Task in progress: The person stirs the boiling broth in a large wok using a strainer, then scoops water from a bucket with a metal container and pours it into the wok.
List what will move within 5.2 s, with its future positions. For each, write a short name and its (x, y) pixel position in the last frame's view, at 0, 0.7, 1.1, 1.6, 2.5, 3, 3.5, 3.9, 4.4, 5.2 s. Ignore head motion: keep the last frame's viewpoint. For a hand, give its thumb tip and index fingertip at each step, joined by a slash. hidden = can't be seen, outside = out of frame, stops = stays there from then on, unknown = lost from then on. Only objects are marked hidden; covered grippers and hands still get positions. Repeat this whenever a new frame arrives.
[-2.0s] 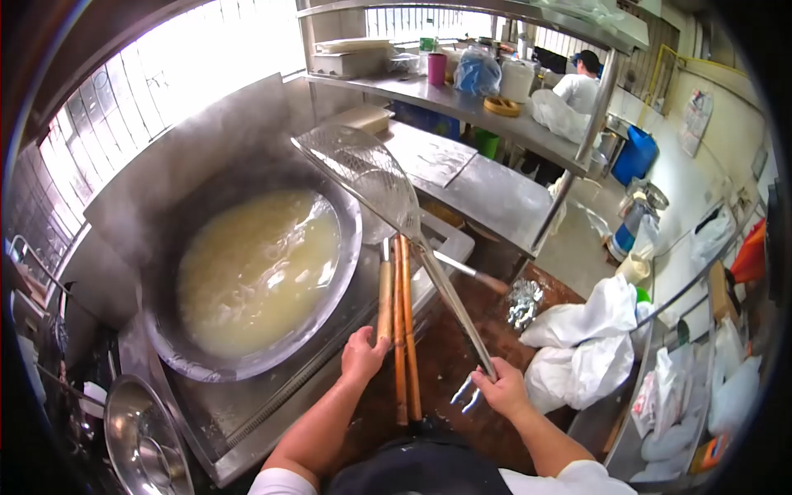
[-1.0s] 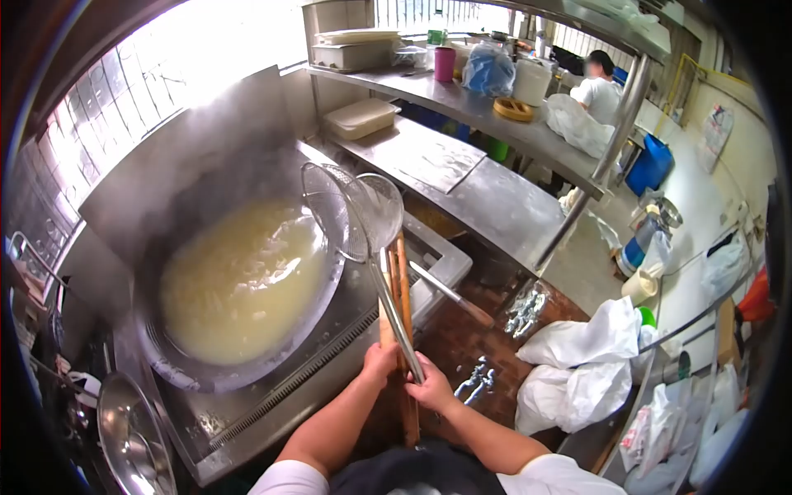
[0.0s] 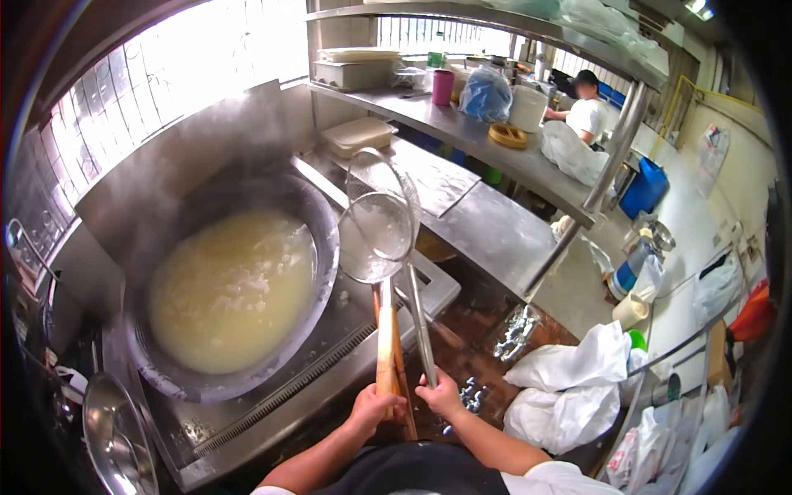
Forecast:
mesh strainer with wooden handle: (384, 287) (341, 248) (312, 261) (308, 274) (360, 275) (375, 263) (403, 231) (418, 227) (289, 207) (226, 256)
all-metal wire skimmer: (407, 260) (408, 272) (377, 284) (378, 280) (388, 291) (386, 264) stops
long wooden stick: (381, 324) (382, 335) (328, 335) (328, 335) (328, 335) (328, 335) (323, 371) (330, 375) stops
long wooden stick: (398, 346) (397, 331) (392, 334) (397, 336) (400, 347) (396, 336) (393, 326) stops
left hand: (399, 394)/(396, 387) (341, 410)/(332, 394) (326, 426)/(317, 411) (328, 431)/(318, 418) (357, 431)/(352, 415) (395, 418)/(388, 404) (334, 424)/(331, 415) (281, 454)/(276, 448) outside outside
right hand: (416, 386)/(423, 380) (404, 352)/(405, 354) (382, 350)/(391, 353) (390, 354)/(404, 318) (396, 351)/(398, 325) (367, 374)/(371, 362) (418, 352)/(423, 339) (420, 344)/(425, 348) (333, 371)/(346, 361) (264, 292)/(266, 293)

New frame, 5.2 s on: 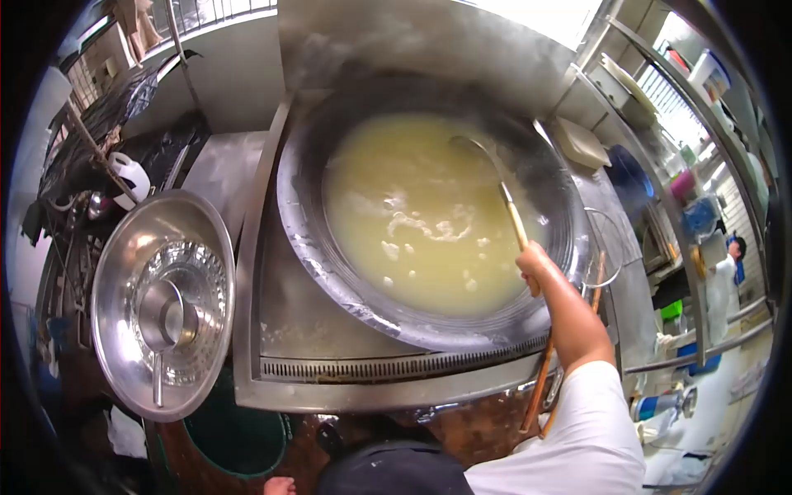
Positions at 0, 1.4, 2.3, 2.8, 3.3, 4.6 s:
mesh strainer with wooden handle: (502, 188) (400, 353) (548, 235) (488, 222) (442, 213) (407, 373)
left hand: (289, 478)/(290, 481) (269, 466)/(269, 469) (266, 463)/(267, 468) unknown
right hand: (526, 254)/(523, 255) (441, 476)/(447, 462) (522, 368)/(528, 356) unknown

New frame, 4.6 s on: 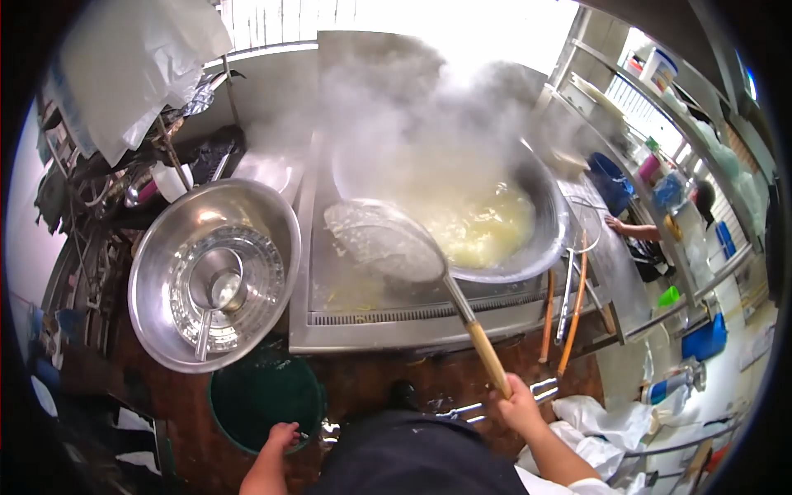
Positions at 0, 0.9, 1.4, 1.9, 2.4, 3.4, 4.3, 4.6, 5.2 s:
mesh strainer with wooden handle: (448, 282) (552, 183) (492, 227) (460, 251) (446, 263) (414, 287) (384, 331) (243, 342) (106, 313)
left hand: (297, 422)/(296, 427) (319, 421)/(321, 426) (330, 427)/(331, 434) (291, 410)/(295, 414) (295, 421)/(296, 427) (283, 335)/(280, 342) (275, 431)/(263, 419) (244, 468)/(245, 472) (168, 446)/(171, 448)
right hand: (494, 389)/(500, 372) (554, 229)/(555, 229) (522, 270)/(523, 269) (513, 306)/(505, 306) (481, 364)/(477, 359) (468, 399)/(459, 390) (426, 461)/(420, 443) (316, 480)/(310, 459) (120, 370)/(124, 367)

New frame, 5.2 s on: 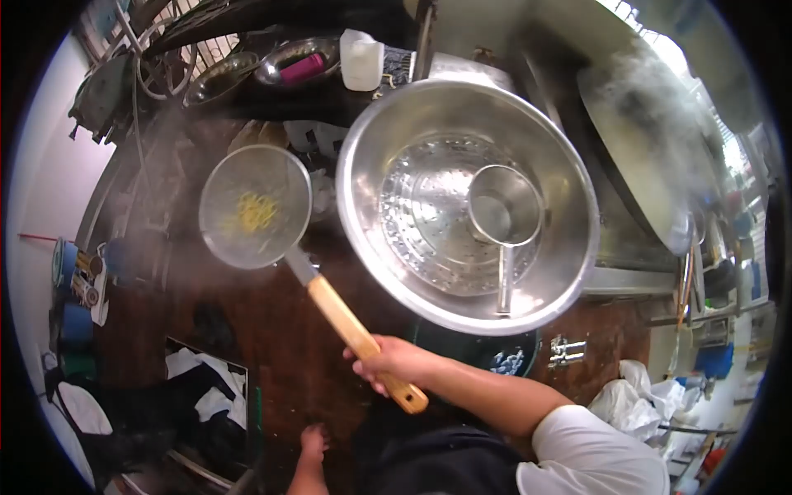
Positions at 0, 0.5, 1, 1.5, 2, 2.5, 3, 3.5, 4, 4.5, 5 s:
mesh strainer with wooden handle: (295, 257) (314, 194) (301, 207) (466, 293) (636, 307) (724, 227) (694, 183) (656, 169) (659, 187) (680, 192) (657, 174)
left hand: (323, 423)/(325, 422) (326, 443)/(331, 443) (320, 421)/(322, 422) (360, 398)/(359, 400) (486, 407)/(482, 411) (491, 396)/(486, 401) (543, 362)/(540, 362) (553, 372)/(546, 377) (548, 355)/(543, 360) (551, 335)/(541, 342) (549, 356)/(542, 361)
right hand: (359, 365)/(352, 353) (338, 269)/(344, 235) (350, 305)/(354, 269) (566, 432)/(547, 412) (638, 394)/(633, 389) (703, 299)/(704, 294) (687, 218)/(688, 217) (654, 200)/(655, 203) (668, 224)/(663, 225) (691, 236)/(683, 234) (657, 206)/(656, 207)

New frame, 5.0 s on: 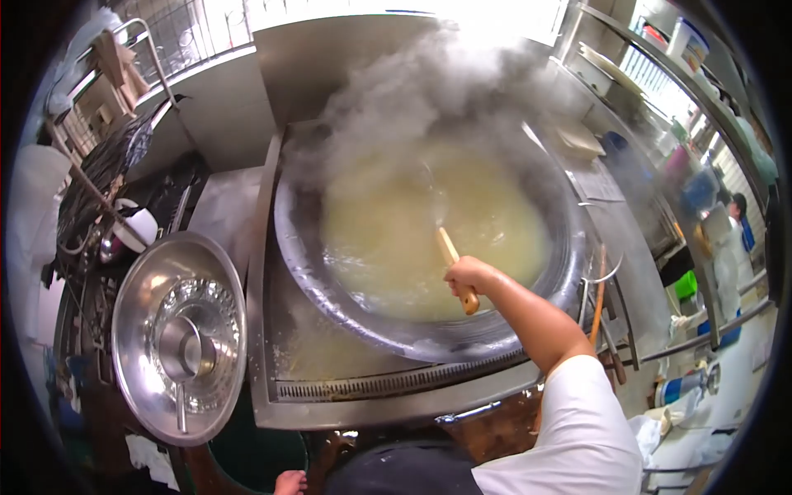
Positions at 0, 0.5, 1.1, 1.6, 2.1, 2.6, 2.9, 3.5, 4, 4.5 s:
mesh strainer with wooden handle: (439, 223) (397, 281) (559, 191) (464, 213) (395, 280) (365, 405) (373, 454) (137, 474) (83, 389) (121, 348)
left hand: (302, 471)/(302, 474) (290, 466)/(290, 469) (296, 456)/(294, 460) (310, 477)/(311, 479) (293, 471)/(293, 473) (257, 490)/(260, 494) outside outside (109, 424)/(111, 417) (142, 386)/(141, 383)
right hand: (448, 277)/(451, 278) (451, 345)/(437, 344) (558, 259)/(556, 259) (475, 262)/(479, 263) (426, 338)/(422, 335) (388, 478)/(383, 462) outside outside (193, 486)/(203, 481) outside

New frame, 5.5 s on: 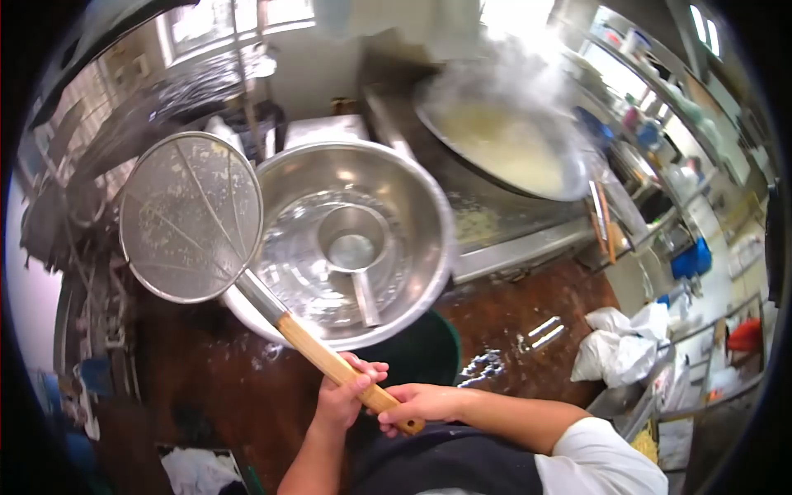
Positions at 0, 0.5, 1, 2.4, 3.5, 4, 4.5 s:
mesh strainer with wooden handle: (250, 283) (520, 251) (603, 152) (529, 154) (577, 125) (555, 162) (551, 172)
left hand: (363, 376)/(356, 361) (531, 365)/(518, 353) (474, 371)/(453, 370) (472, 369)/(469, 376) (476, 343)/(475, 347) (487, 352)/(481, 358) (462, 365)/(460, 370)
right hand: (382, 407)/(378, 411) (568, 346)/(560, 345) (606, 245)/(599, 239) (550, 182)/(549, 183) (585, 162)/(584, 161) (580, 190)/(577, 190) (589, 201)/(580, 205)

